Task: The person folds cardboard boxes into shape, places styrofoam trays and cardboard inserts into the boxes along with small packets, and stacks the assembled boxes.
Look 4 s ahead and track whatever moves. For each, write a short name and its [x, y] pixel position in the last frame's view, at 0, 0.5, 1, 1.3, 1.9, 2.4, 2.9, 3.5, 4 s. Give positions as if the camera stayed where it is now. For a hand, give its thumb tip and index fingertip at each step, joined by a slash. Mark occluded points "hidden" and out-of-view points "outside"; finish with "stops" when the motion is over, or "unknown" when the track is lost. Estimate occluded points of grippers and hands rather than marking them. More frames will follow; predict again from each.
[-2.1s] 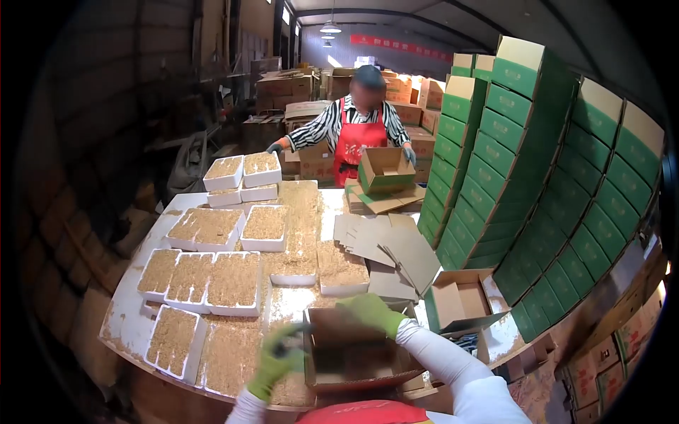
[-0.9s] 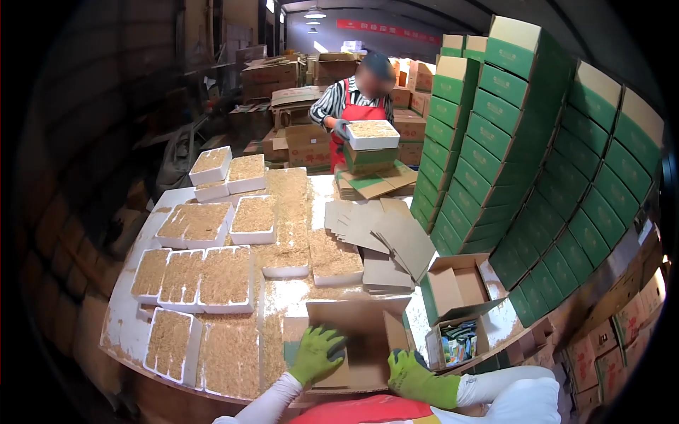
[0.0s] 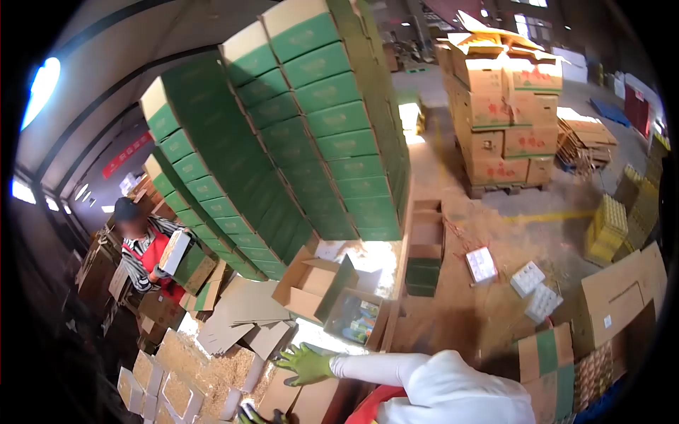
green and brown cardboard box: [302, 397] [297, 402] [302, 399] [296, 402] [292, 407] [292, 405] [311, 410] [324, 409] [305, 400]
white foam tray of husks: [178, 401] [178, 401] [178, 401] [178, 401] outside outside [271, 403] [281, 408] [304, 404]
left hand: [281, 411]/[245, 406] [267, 420]/outside outside outside outside outside outside outside outside
right hand: [286, 379]/[274, 358] [280, 370]/[301, 364] [352, 382]/[339, 374] [256, 373]/[244, 367] outside [206, 419]/[216, 413] [275, 371]/[281, 368] [276, 378]/[279, 371] [303, 394]/[293, 384]

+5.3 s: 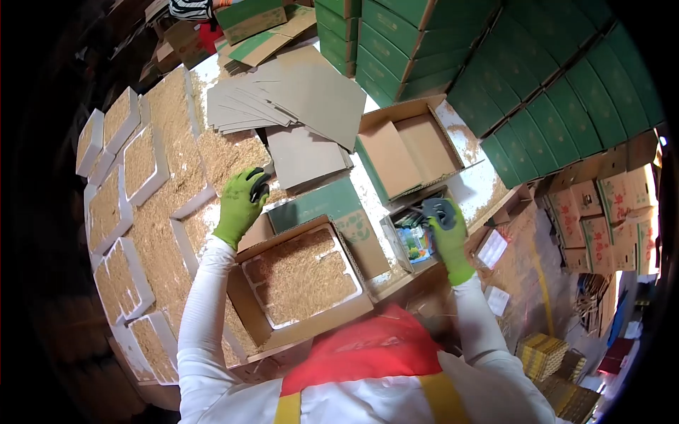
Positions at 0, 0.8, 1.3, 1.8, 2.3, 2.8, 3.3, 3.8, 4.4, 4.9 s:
green and brown cardboard box: [299, 284] [299, 284] [299, 284] [299, 284] [299, 284] [299, 284] [299, 284] [299, 279] [394, 143] [410, 134]
small colorful packet: hidden [290, 269] [424, 235] hidden hidden hidden hidden hidden hidden hidden
gray cardboard insert sheet: [304, 155] [295, 144] [278, 164] [304, 156] [268, 269] [296, 286] [297, 279] [297, 279] [417, 133] [435, 128]
left hand: [266, 190]/[268, 174] [292, 171]/[293, 159] [245, 221]/[244, 205] [282, 178]/[283, 168] [192, 283]/[198, 247] [266, 325]/[253, 288] [214, 305]/[208, 293] [272, 292]/[253, 277] [347, 167]/[344, 158] [369, 132]/[382, 144]
right hand: [426, 218]/[433, 204] [307, 268]/[304, 257] [435, 225]/[451, 206] [403, 252]/[421, 230] [330, 261]/[324, 249] [328, 289]/[331, 281] [339, 293]/[329, 284] [324, 273]/[342, 240] [484, 141]/[470, 139] [468, 156]/[467, 156]

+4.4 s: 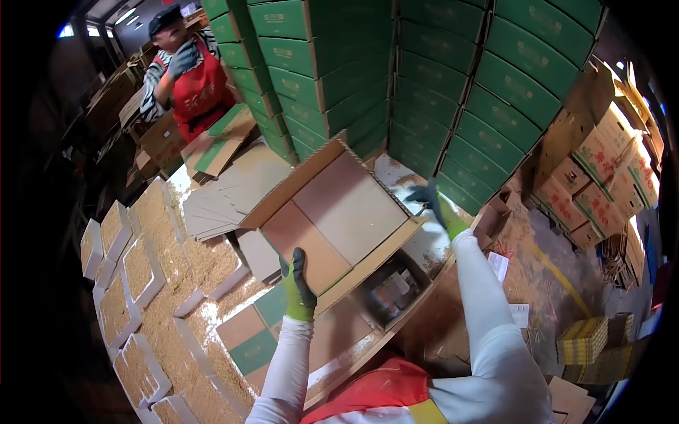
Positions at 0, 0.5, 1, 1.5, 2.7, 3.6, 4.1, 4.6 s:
green and brown cardboard box: [331, 223] [349, 208] [358, 201] stops
gray cardboard insert sheet: [348, 207] [371, 193] [366, 202] stops
green and brown cardboard box: [297, 337] [297, 337] [297, 337] [266, 350] [252, 388] [289, 379] [274, 367] [264, 359]
left hand: [294, 255]/[294, 246] [312, 217]/[331, 222] [273, 330]/[252, 323] [268, 393]/[244, 390] [236, 417]/[223, 396] [269, 394]/[253, 381] unknown
right hand: [422, 186]/[412, 188] [415, 205]/[417, 203] [380, 268]/[386, 250] [329, 336]/[331, 314] [231, 340]/[227, 331] [212, 306]/[214, 270] unknown

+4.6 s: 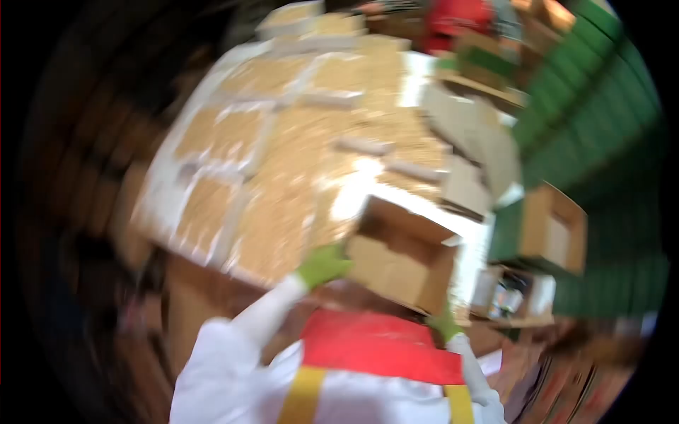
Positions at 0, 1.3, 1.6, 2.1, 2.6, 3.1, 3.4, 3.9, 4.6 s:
green and brown cardboard box: [401, 254] [374, 265] [396, 267] [408, 259] [408, 250] [399, 246] [396, 254] [396, 260] [396, 260]
white foam tray of husks: [204, 215] [248, 228] [281, 211] [417, 242] [409, 243] [397, 246] [406, 251] [449, 251] hidden
gray cardboard insert sheet: hidden hidden hidden hidden hidden [513, 161] [509, 161] [473, 152] [436, 222]
left hand: [342, 268]/[341, 269] [347, 270]/[335, 258] [355, 264]/[348, 248] [347, 265]/[348, 255] [351, 266]/[353, 265] [414, 175]/[394, 168] [494, 177]/[495, 146] [438, 157]/[429, 142] [381, 254]/[397, 251]
right hand: [419, 311]/[437, 277] [271, 215]/[288, 195] [330, 201]/[340, 177] [461, 262]/[468, 245] [438, 250]/[457, 237] [431, 259]/[434, 254] [417, 276]/[419, 271] [512, 294]/[525, 285] [434, 259]/[448, 239]

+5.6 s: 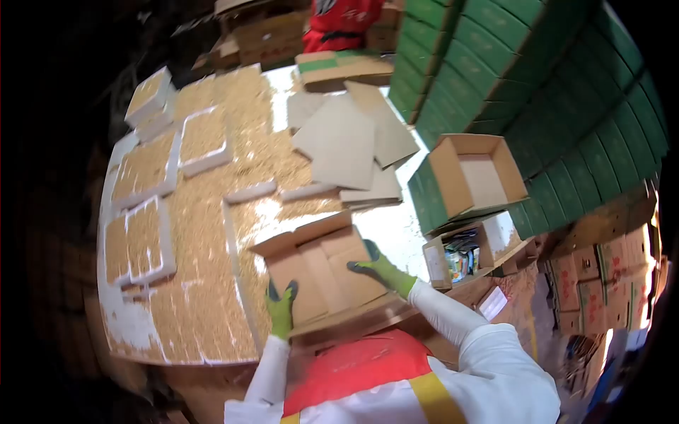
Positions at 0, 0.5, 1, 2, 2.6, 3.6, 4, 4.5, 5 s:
green and brown cardboard box: [324, 276] [469, 160] [486, 166] hidden hidden hidden hidden [487, 167] [487, 167]
gray cardboard insert sheet: [321, 276] [460, 165] [487, 173] hidden hidden hidden hidden hidden hidden
stack of flattened boxes: hidden hidden hidden outside outside [425, 404] [401, 418] [352, 372] [336, 283]
green and brown cardboard box: hidden hidden hidden outside outside [427, 403] [404, 415] [357, 374] [336, 285]
left hand: [292, 285]/[286, 275] [417, 175]/[419, 168] [464, 166]/[451, 164] outside [473, 395]/[466, 389] [467, 384]/[461, 381] [437, 419]/[434, 415] outside/[305, 422] [268, 314]/[274, 307]
right hand: [348, 266]/[364, 239] [540, 193]/[517, 184] [509, 208]/[520, 202] [294, 393]/[278, 394] outside [373, 410]/[381, 404] [351, 409]/[359, 408] unknown

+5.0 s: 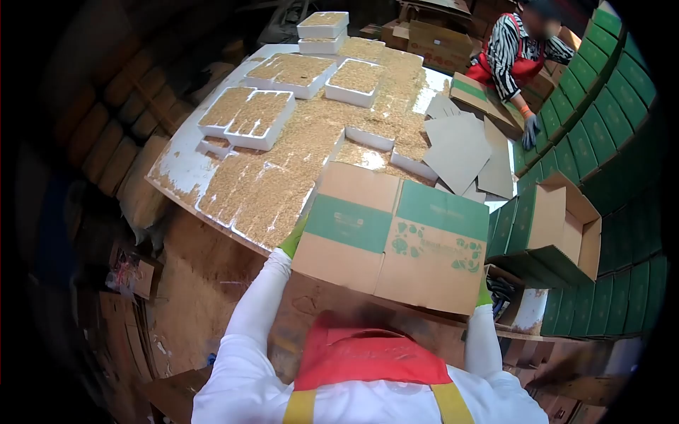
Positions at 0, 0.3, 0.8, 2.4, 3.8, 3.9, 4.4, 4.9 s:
stack of flattened boxes: [393, 238] [386, 247] [338, 241] stops
green and brown cardboard box: [393, 238] [386, 247] [383, 238] [415, 184] [396, 223] [393, 222] [402, 218] [405, 242]
white foam tray of husks: [271, 212] [271, 212] [271, 212] [271, 212] [271, 212] [273, 211] [261, 185] [418, 176]
left hand: [322, 224]/[328, 225] [309, 224]/[317, 228] [301, 272]/[316, 238] [396, 189]/[412, 165] [263, 224]/[241, 233] [265, 229]/[247, 249] [230, 204]/[236, 200] [334, 151]/[345, 143]

